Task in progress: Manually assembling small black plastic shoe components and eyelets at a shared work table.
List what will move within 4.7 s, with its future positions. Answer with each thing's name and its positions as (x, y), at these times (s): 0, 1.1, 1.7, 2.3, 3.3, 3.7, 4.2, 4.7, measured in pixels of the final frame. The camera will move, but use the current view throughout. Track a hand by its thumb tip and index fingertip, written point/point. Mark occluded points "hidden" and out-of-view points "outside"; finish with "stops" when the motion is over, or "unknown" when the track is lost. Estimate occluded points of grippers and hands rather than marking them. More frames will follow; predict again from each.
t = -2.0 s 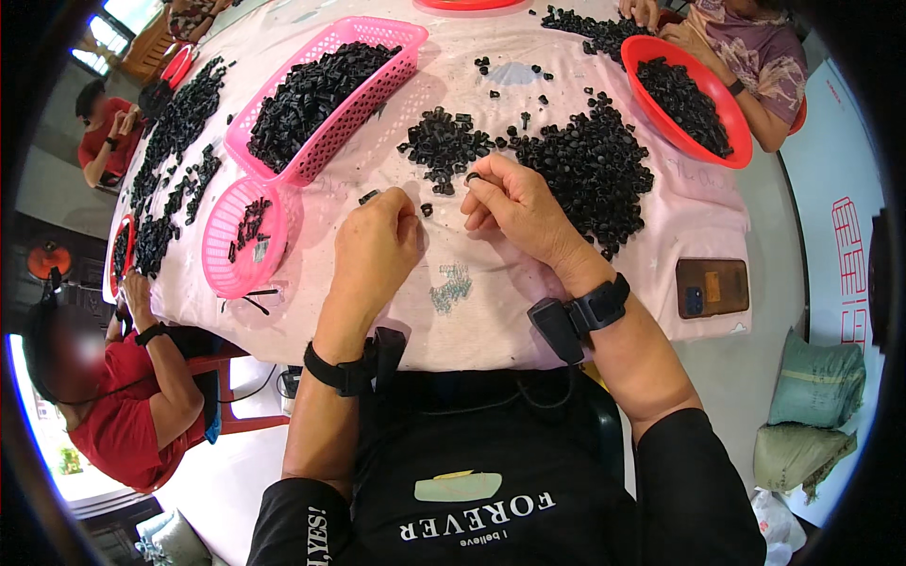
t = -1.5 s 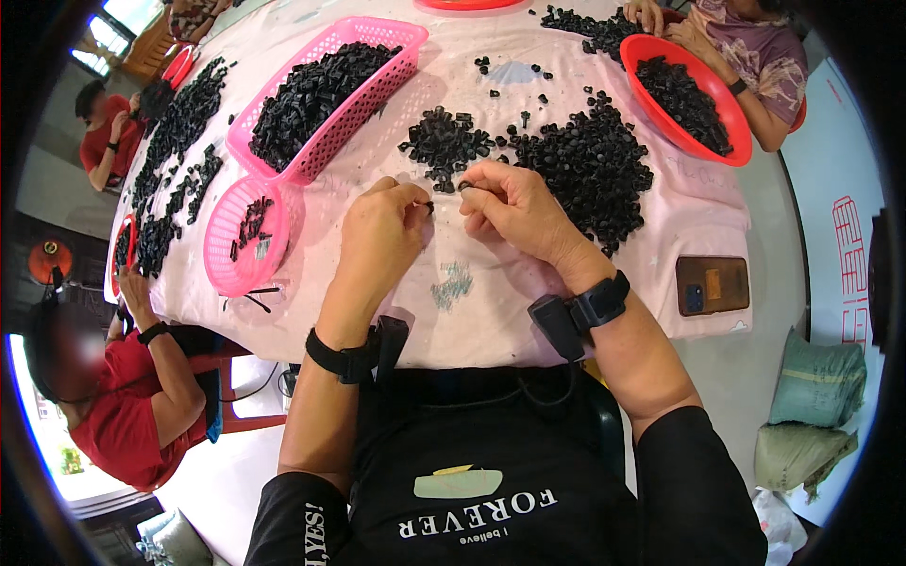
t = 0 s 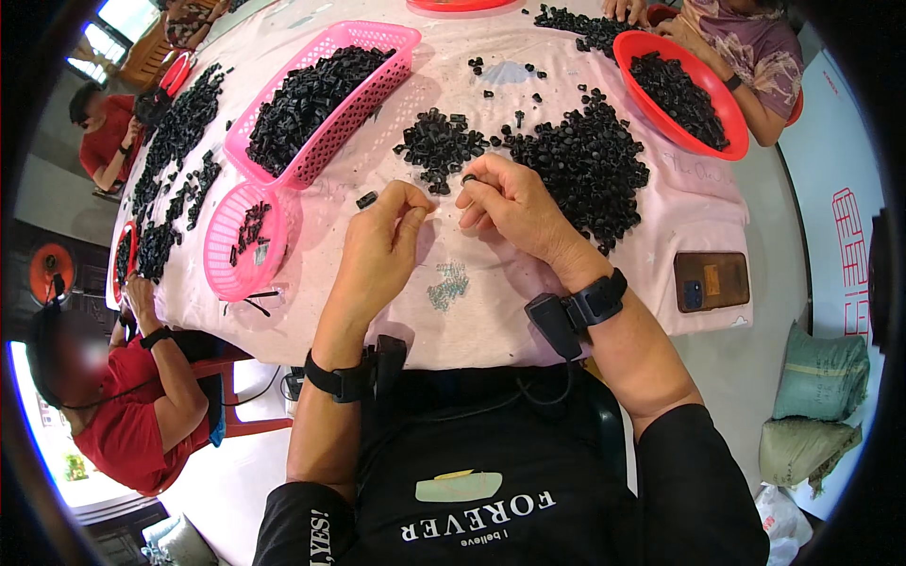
small black plastic cap: (469, 178) (457, 189) (457, 195) stops
left hand: (415, 212)/(423, 213) (434, 189)/(436, 179) (441, 187)/(449, 175) (462, 210)/(456, 168) (441, 191)/(450, 177) (445, 192)/(456, 175) (470, 208)/(457, 172) (471, 212)/(457, 178)
right hand: (469, 185)/(464, 191) (458, 198)/(451, 195) (456, 188)/(452, 201) (459, 185)/(453, 199) (454, 195)/(446, 199) (455, 190)/(450, 203) (458, 186)/(450, 200) (459, 188)/(454, 208)

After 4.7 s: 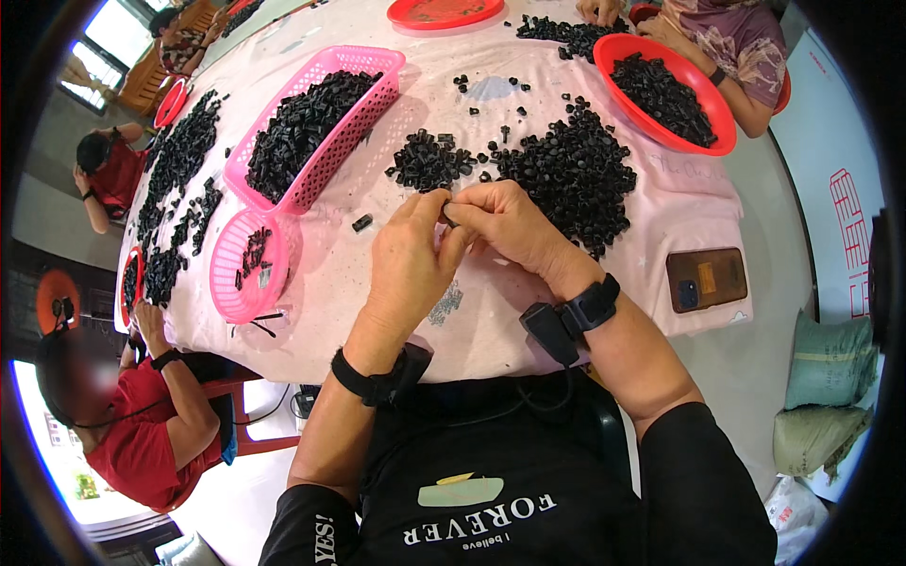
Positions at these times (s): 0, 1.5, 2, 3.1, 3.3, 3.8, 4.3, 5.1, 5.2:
left hand: (462, 228)/(447, 196) (426, 206)/(433, 199) (430, 209)/(436, 195) (462, 221)/(448, 193) (457, 220)/(442, 205) (461, 225)/(442, 217) (459, 230)/(442, 222) (454, 232)/(442, 215) (454, 233)/(442, 214)

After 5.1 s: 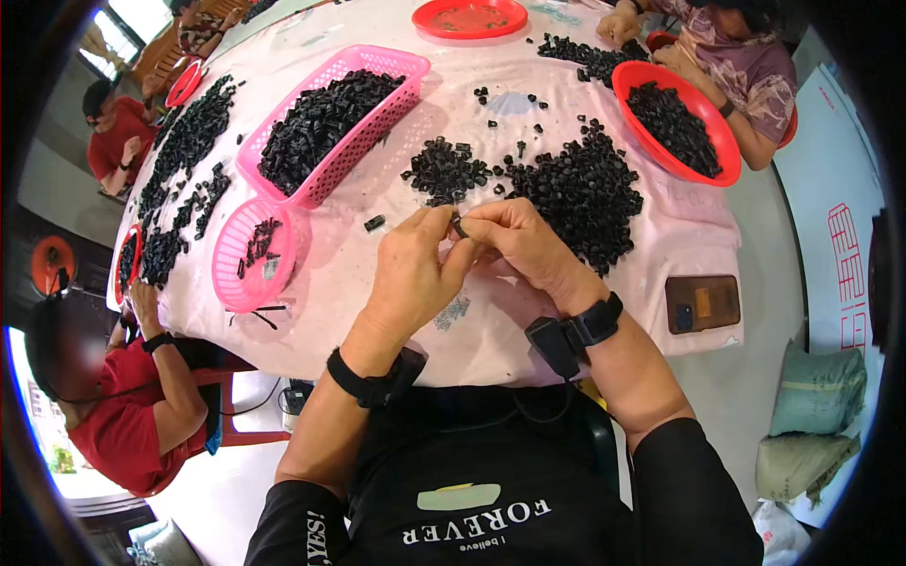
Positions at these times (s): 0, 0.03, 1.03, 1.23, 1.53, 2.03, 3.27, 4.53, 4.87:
small black plastic insert: (454, 218) (455, 218) (420, 212) (413, 211) (438, 223) (445, 222) (450, 214) stops
left hand: (466, 240)/(455, 222) (466, 242)/(455, 221) (440, 219)/(445, 226) (409, 204)/(411, 208) (429, 222)/(436, 217) (434, 227)/(443, 216) (460, 231)/(461, 196) (465, 239)/(459, 206) (467, 238)/(458, 206)

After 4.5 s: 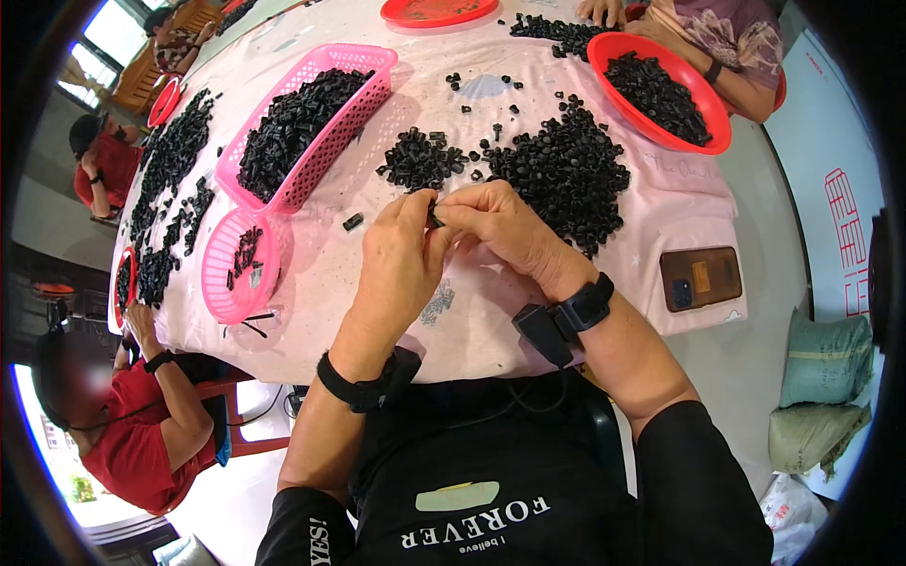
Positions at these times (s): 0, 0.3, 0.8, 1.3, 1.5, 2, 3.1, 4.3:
small black plastic cap: (435, 216) (437, 217) (434, 216) (439, 210) (435, 211) (441, 219) (405, 226) hidden
left hand: (446, 229)/(436, 197) (447, 228)/(435, 197) (445, 228)/(434, 189) (449, 225)/(436, 188) (442, 227)/(433, 189) (450, 227)/(438, 195) (408, 232)/(400, 208) (413, 260)/(419, 257)
right hand: (438, 210)/(433, 231) (439, 211)/(435, 229) (439, 210)/(432, 229) (442, 201)/(433, 215) (438, 207)/(431, 229) (441, 205)/(435, 229) (450, 200)/(438, 219) (475, 161)/(464, 154)

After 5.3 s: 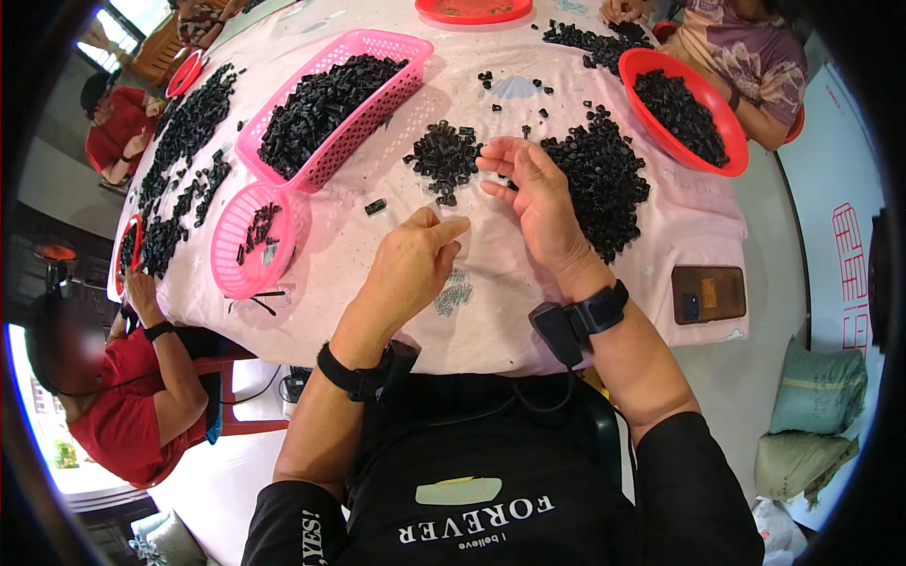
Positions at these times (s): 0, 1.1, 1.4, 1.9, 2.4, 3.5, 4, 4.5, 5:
small black plastic cap: hidden hidden hidden hidden (472, 182) (486, 169) (480, 177) (471, 182) (468, 189)
left hand: (451, 248)/(464, 224) (450, 248)/(463, 223) (451, 247)/(463, 222) (451, 248)/(464, 222) (450, 247)/(463, 222) (444, 243)/(444, 201) (420, 224)/(419, 195) (419, 200)/(420, 190) (424, 219)/(418, 215)
right hand: (525, 144)/(494, 143) (479, 179)/(471, 161) (510, 165)/(502, 148) (489, 188)/(476, 149) (476, 200)/(473, 185) (493, 176)/(477, 167) (484, 180)/(475, 174) (480, 188)/(471, 181) (473, 194)/(466, 188)

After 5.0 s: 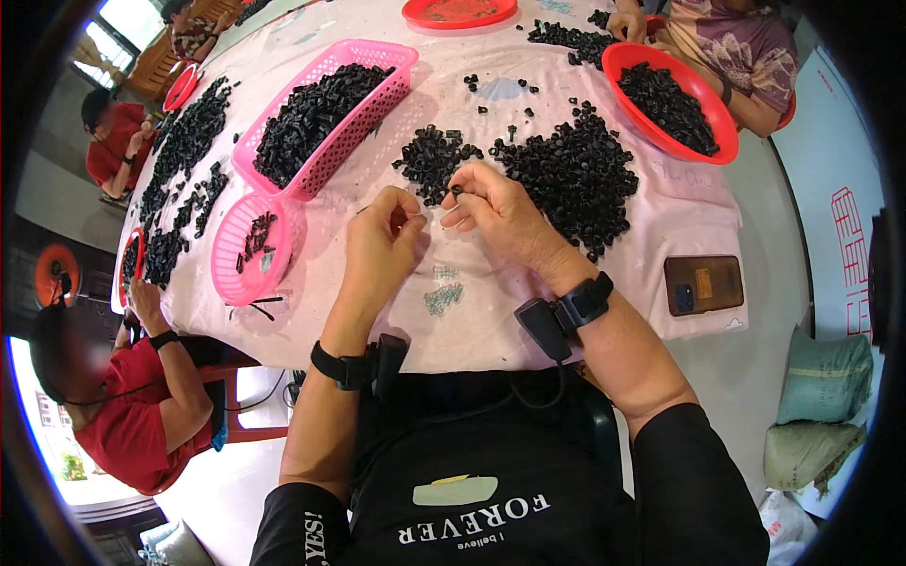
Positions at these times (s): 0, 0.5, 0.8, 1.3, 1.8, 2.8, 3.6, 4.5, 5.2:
tiny metal spring: (423, 215) (436, 217) (440, 212) (436, 207) (437, 199) hidden hidden hidden hidden
left hand: (415, 222)/(409, 219) (436, 222)/(432, 218) (439, 220)/(437, 213) (428, 213)/(432, 212) (426, 200)/(428, 191) (435, 198)/(432, 202) (424, 277)/(430, 269) (425, 254)/(429, 244) (426, 210)/(422, 203)
right hand: (461, 195)/(453, 190) (447, 212)/(446, 209) (448, 214)/(447, 208) (448, 213)/(444, 206) (448, 215)/(435, 206) (449, 209)/(442, 218) (461, 196)/(452, 193) (456, 203)/(451, 199) (466, 189)/(459, 181)

